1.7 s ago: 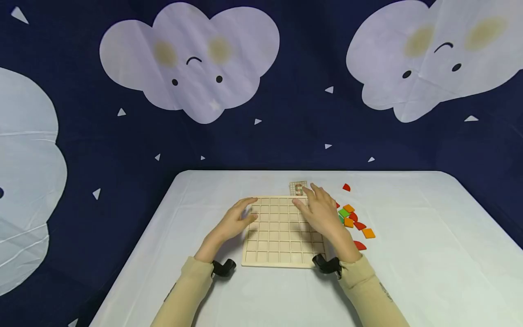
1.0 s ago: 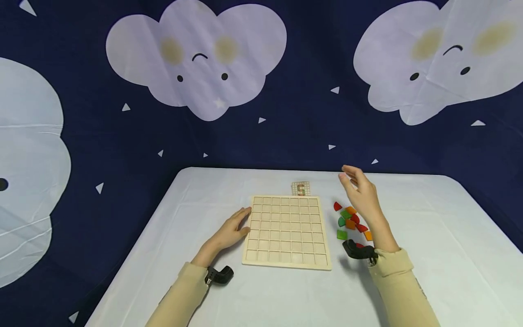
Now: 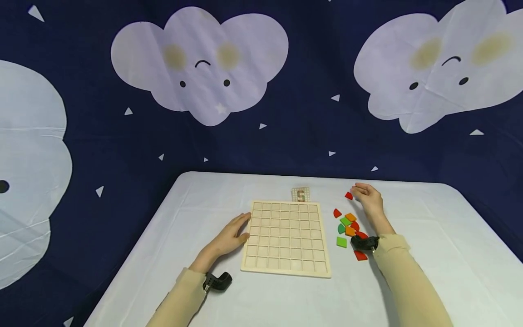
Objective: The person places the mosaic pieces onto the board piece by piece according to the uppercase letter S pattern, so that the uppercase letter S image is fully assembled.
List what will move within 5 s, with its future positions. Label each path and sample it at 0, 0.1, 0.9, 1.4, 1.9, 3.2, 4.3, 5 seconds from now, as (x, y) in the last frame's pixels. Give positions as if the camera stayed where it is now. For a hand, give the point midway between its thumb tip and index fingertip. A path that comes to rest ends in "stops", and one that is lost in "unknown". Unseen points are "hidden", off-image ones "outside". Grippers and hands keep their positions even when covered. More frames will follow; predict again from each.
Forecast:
red quarter-circle tile: (349, 195) (349, 195) (349, 194) (341, 178) (312, 187) (294, 214) stops
right hand: (355, 185) (355, 188) (351, 192) (342, 177) (314, 186) (294, 213) (344, 194) (358, 208)

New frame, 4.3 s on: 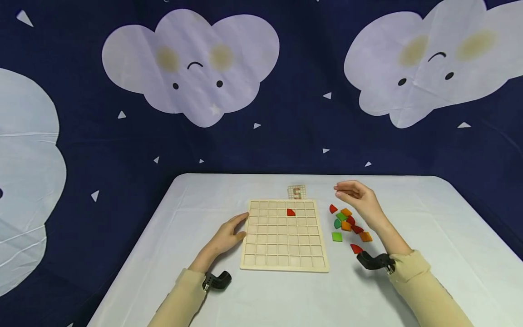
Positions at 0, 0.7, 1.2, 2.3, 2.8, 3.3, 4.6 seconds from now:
orange square tile: (346, 212) (346, 212) (346, 212) (331, 194) (299, 197) (285, 205) (282, 212)
right hand: (337, 189) (352, 203) (350, 210) (335, 192) (303, 196) (287, 202) (284, 211)

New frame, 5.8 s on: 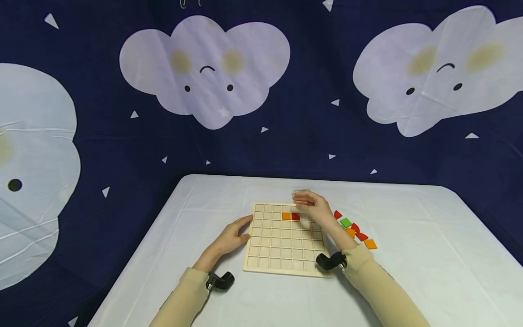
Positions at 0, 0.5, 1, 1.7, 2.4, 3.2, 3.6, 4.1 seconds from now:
red quarter-circle tile: (337, 214) (337, 214) (337, 214) (338, 214) (336, 214) (308, 196) (288, 197) (277, 205)
right hand: (296, 200) (329, 193) (340, 205) (337, 213) (336, 212) (309, 195) (290, 196) (279, 203)

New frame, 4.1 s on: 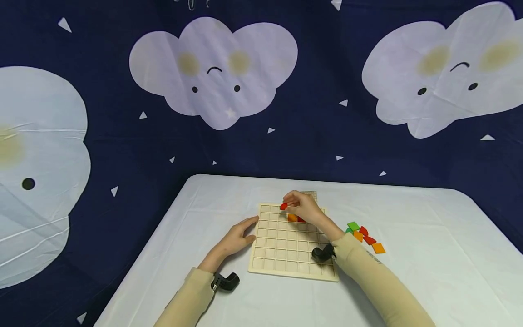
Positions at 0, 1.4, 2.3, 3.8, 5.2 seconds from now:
red quarter-circle tile: (284, 206) (282, 218) stops
light green square tile: (353, 226) (353, 226) (353, 226) (353, 226) (346, 212)
right hand: (285, 204) (285, 207) (340, 194) (355, 225) (348, 211)

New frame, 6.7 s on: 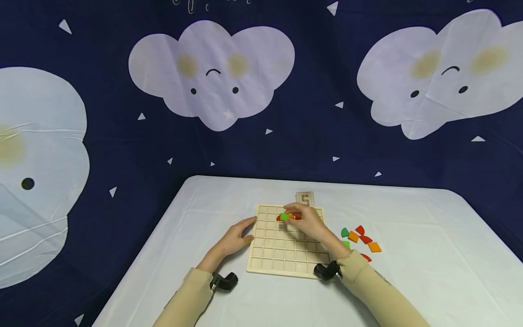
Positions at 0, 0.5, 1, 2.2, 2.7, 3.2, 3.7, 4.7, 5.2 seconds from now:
right hand: (285, 214) (281, 219) (279, 223) (307, 192) (333, 194) (356, 205) (366, 220) (359, 224) (361, 223)

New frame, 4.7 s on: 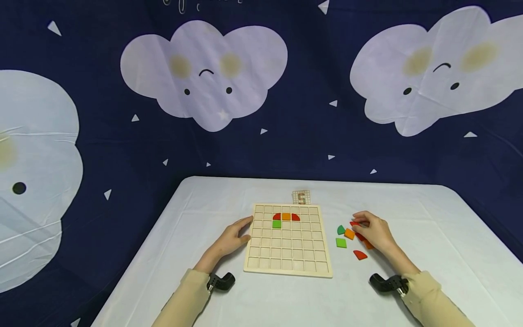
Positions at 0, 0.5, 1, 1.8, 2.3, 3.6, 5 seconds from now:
red quarter-circle tile: (355, 223) (355, 224) (354, 226) (356, 222) (355, 221) (291, 211) (276, 231)
right hand: (354, 222) (356, 220) (356, 219) (355, 221) (355, 220) (291, 210) (274, 230)

